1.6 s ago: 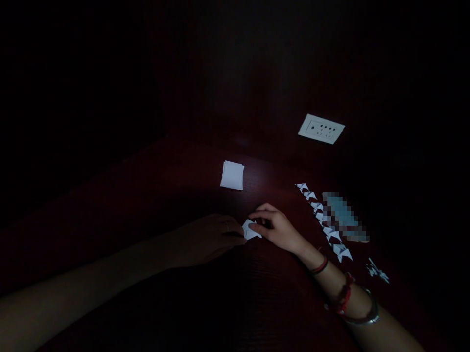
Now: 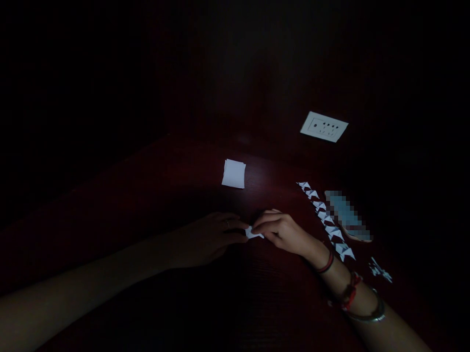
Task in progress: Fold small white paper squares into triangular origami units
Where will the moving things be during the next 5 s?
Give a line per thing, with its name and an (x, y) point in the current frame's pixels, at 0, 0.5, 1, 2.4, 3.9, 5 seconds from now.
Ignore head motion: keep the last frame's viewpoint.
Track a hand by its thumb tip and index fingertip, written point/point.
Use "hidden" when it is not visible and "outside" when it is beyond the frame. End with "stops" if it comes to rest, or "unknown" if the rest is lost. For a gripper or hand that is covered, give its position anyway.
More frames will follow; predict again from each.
right hand: (261, 232)/(251, 237) (261, 233)/(251, 238) (264, 230)/(253, 226) (270, 237)/(255, 236) (267, 234)/(253, 232) (268, 237)/(250, 232)

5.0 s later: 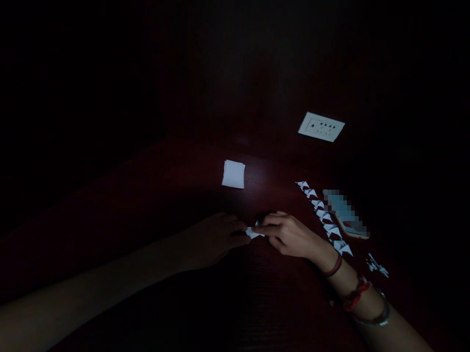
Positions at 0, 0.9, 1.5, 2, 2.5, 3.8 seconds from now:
small folded white paper piece: (253, 233) (252, 233) (257, 234) (253, 233) (252, 227) (262, 226)
left hand: (229, 244)/(252, 241) (228, 241)/(253, 239) (233, 238)/(255, 233) (234, 230)/(249, 229) (234, 225)/(247, 222) (238, 228)/(250, 220)
right hand: (268, 236)/(251, 232) (271, 237)/(253, 237) (269, 230)/(257, 221) (260, 237)/(250, 227) (259, 234)/(257, 226) (269, 232)/(263, 222)

